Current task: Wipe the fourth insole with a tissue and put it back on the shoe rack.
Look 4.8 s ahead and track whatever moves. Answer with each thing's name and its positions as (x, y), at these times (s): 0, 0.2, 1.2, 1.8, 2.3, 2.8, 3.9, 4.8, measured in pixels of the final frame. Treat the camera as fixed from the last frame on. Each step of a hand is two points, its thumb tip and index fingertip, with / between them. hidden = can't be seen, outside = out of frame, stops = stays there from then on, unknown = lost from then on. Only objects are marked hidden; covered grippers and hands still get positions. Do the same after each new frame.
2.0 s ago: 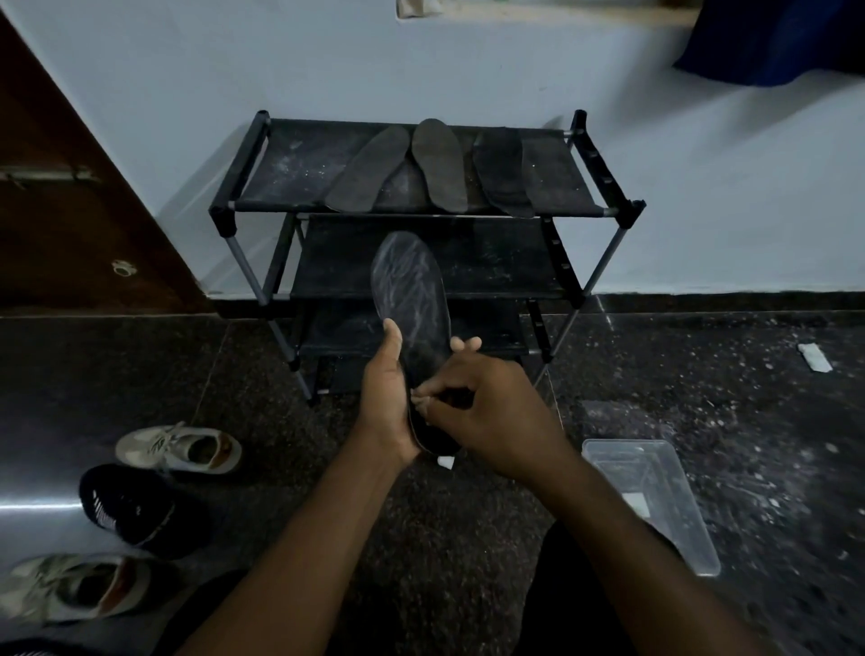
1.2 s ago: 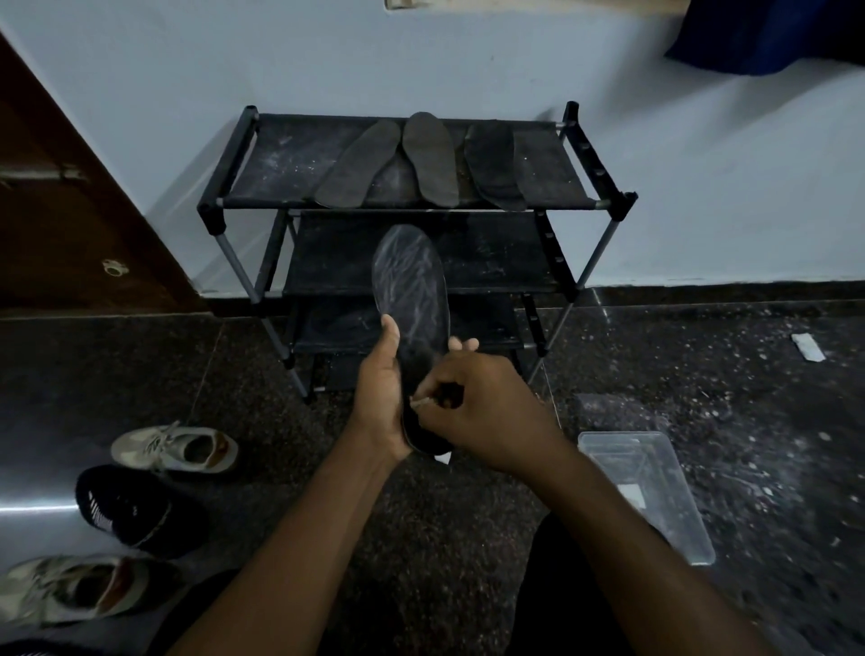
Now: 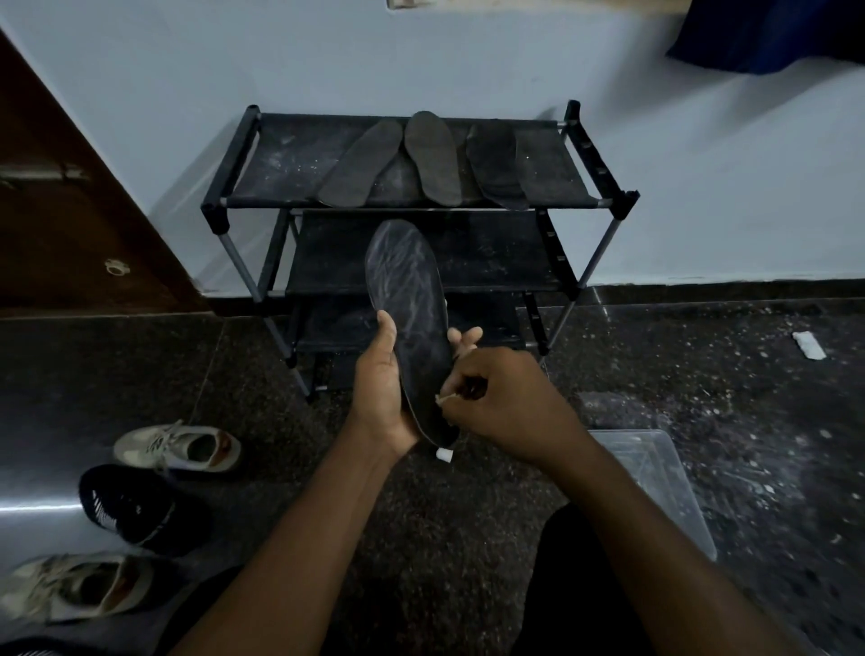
black insole: (418, 331) (416, 332) (417, 332) (425, 329) (414, 348) (416, 356) stops
small crumpled tissue: (442, 400) (436, 386) (435, 389) (444, 368) (431, 380) (426, 399) (411, 400) (408, 396)
left hand: (388, 312)/(464, 323) (389, 311)/(465, 320) (390, 313)/(467, 323) (393, 311)/(472, 323) (379, 309)/(445, 313) (381, 311)/(440, 314) (387, 312)/(461, 325) (378, 304)/(446, 316)
right hand: (445, 397)/(444, 402) (441, 385)/(434, 386) (441, 387)/(437, 388) (448, 367)/(445, 358) (435, 381)/(429, 372) (432, 395)/(426, 394) (418, 400)/(412, 396) (414, 395)/(408, 390)

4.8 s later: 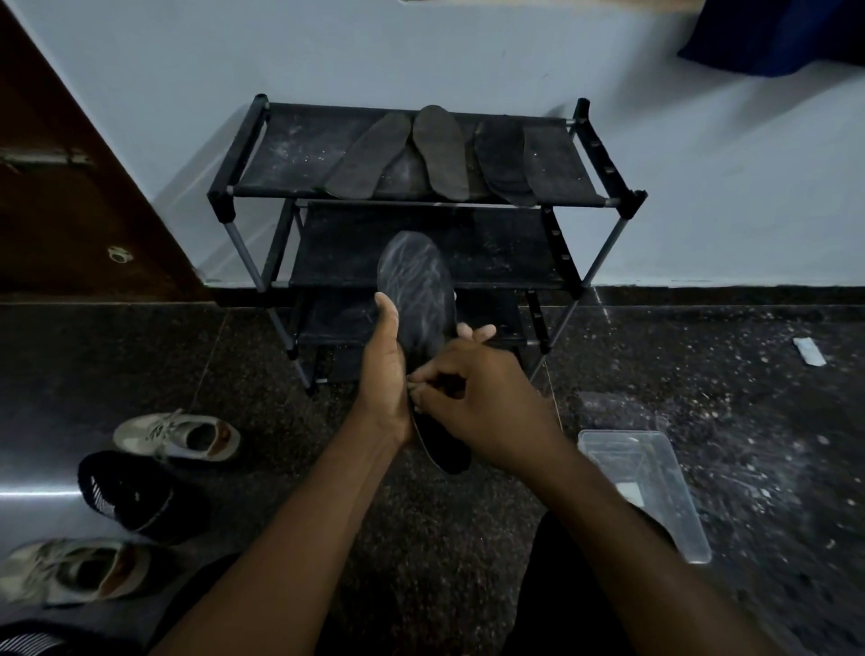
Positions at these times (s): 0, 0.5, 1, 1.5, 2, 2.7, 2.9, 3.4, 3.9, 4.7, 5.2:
black insole: (424, 348) (421, 347) (413, 343) (418, 360) (419, 363) (423, 368) (421, 367) (428, 372) stops
small crumpled tissue: (412, 388) (418, 397) (434, 384) (438, 376) (430, 384) (432, 368) (434, 380) (433, 370) (419, 377) (413, 383) (413, 390)
left hand: (384, 297)/(451, 310) (380, 296)/(454, 305) (368, 292)/(456, 304) (372, 289)/(458, 299) (379, 293)/(459, 305) (387, 291)/(472, 314) (381, 294)/(469, 307) (390, 293)/(473, 318) (390, 297)/(480, 323) (385, 293)/(462, 317) (382, 291)/(451, 304)
right hand: (418, 388)/(412, 383) (427, 395)/(418, 393) (438, 380)/(434, 374) (441, 372)/(435, 368) (433, 380)/(429, 380) (437, 367)/(431, 370) (440, 379)/(434, 380) (440, 365)/(431, 365) (426, 374)/(418, 368) (419, 381)/(414, 376) (423, 389)/(417, 386)

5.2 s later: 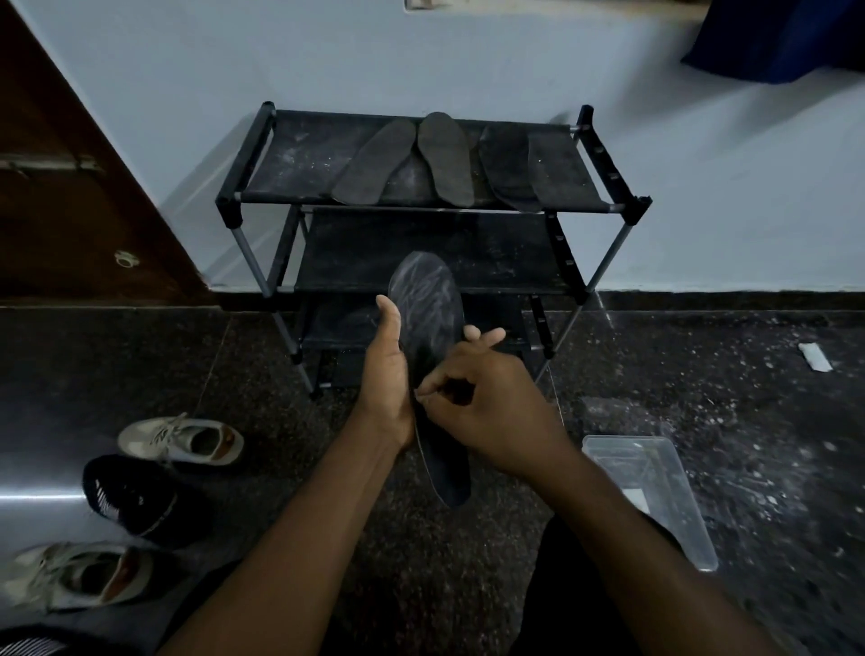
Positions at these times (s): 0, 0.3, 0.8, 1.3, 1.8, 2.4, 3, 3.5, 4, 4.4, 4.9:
black insole: (434, 376) (437, 378) (434, 376) (424, 369) (435, 389) (442, 394) (441, 394) (442, 396) (447, 397) stops
small crumpled tissue: (419, 395) (417, 381) (418, 389) (436, 385) (431, 379) (424, 384) (427, 394) (434, 386) (437, 375) stops
left hand: (389, 296)/(457, 309) (390, 295)/(468, 318) (387, 294)/(466, 314) (370, 295)/(464, 304) (384, 295)/(467, 309) (391, 298)/(458, 316) (391, 296)/(463, 311) (393, 299)/(473, 321) (401, 295)/(464, 316) stops
right hand: (429, 394)/(423, 391) (424, 380)/(416, 376) (427, 385)/(419, 382) (440, 378)/(436, 374) (438, 373)/(430, 369) (430, 378)/(422, 376) (436, 390)/(428, 389) (442, 385)/(434, 385) (442, 370)/(434, 367) (446, 375)/(440, 376) (442, 366)/(434, 359)

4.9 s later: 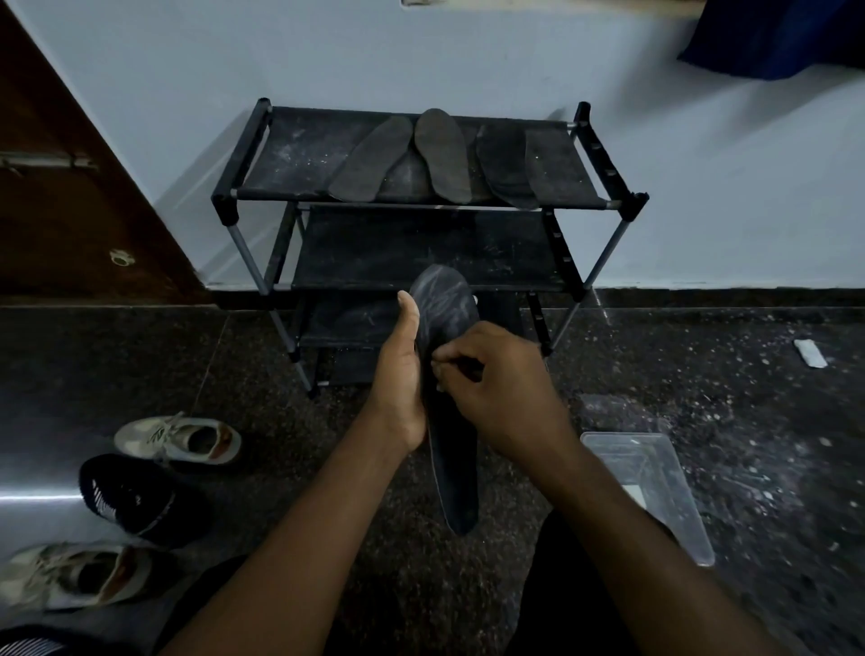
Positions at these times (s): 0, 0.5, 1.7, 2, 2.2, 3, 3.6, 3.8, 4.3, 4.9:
small crumpled tissue: (437, 369) (429, 366) (436, 365) (449, 363) (430, 382) (431, 380) (456, 368) (440, 366) (441, 374) (467, 349)
left hand: (402, 294)/(463, 314) (404, 296)/(467, 316) (387, 295)/(464, 306) (385, 297)/(467, 306) (380, 297)/(458, 304) (384, 302)/(456, 299) (382, 300)/(444, 298) (384, 302)/(467, 302) (383, 298)/(461, 295) (395, 302)/(478, 312)
right hand: (440, 362)/(432, 356) (434, 366)/(426, 358) (439, 361)/(430, 363) (453, 357)/(447, 370) (433, 378)/(426, 383) (435, 376)/(430, 385) (463, 363)/(454, 369) (448, 364)/(441, 374) (448, 374)/(437, 375) (476, 346)/(465, 349)

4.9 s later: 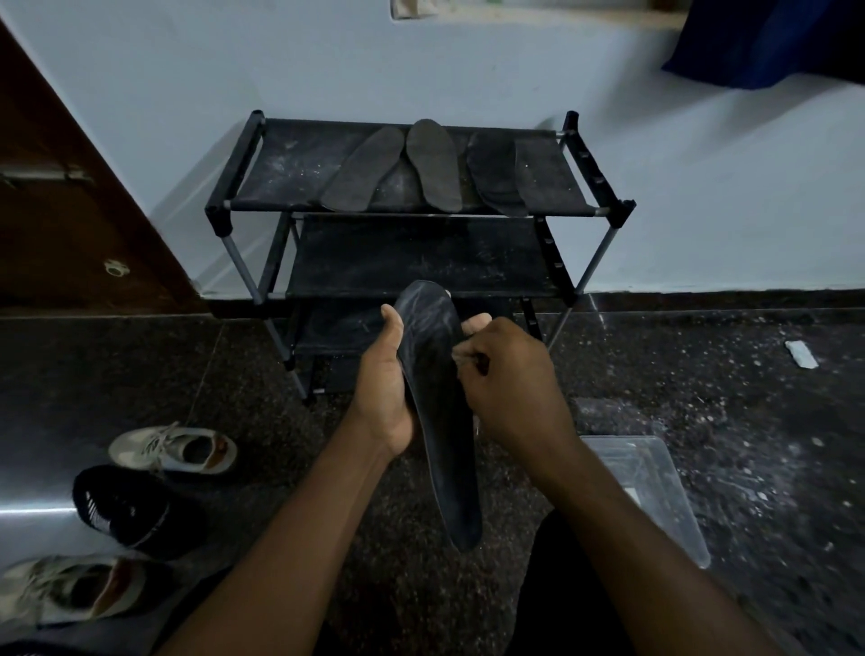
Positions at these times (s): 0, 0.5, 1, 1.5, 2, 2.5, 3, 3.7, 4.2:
small crumpled tissue: (458, 356) (451, 352) (435, 366) (426, 374) (427, 368) (432, 355) (421, 362) (425, 362) (419, 377)
left hand: (387, 310)/(468, 319) (390, 310)/(463, 321) (390, 310)/(450, 315) (387, 312)/(449, 317) (389, 312)/(452, 316) (405, 309)/(470, 328) (400, 310)/(464, 324) (400, 306)/(473, 320) (407, 305)/(482, 334)
right hand: (467, 353)/(456, 356) (458, 348)/(450, 358) (442, 368)/(437, 380) (433, 374)/(421, 373) (438, 368)/(426, 364) (438, 355)/(439, 342) (427, 360)/(421, 350) (430, 357)/(424, 354) (427, 371)/(419, 368)

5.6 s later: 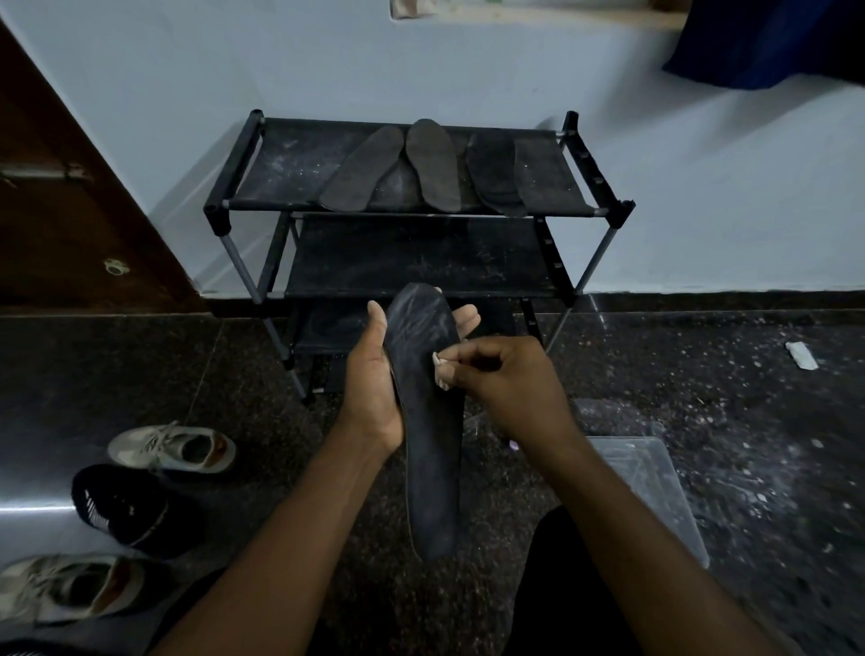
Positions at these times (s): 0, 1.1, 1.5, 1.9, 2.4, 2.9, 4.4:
black insole: (431, 417) (448, 439) (446, 445) stops
small crumpled tissue: (442, 369) (437, 362) (431, 360) (421, 362) (416, 380) (427, 362) (427, 359)
left hand: (374, 306)/(446, 314) (397, 309)/(456, 317) (404, 311)/(463, 320) (404, 311)/(461, 318) (406, 313)/(459, 318) (407, 313)/(462, 318) (388, 309)/(458, 318)
right hand: (446, 368)/(442, 361) (440, 352)/(443, 380) (440, 354)/(443, 387) (428, 359)/(422, 378) (424, 376)/(426, 399) (434, 360)/(430, 376) (431, 354)/(421, 349)

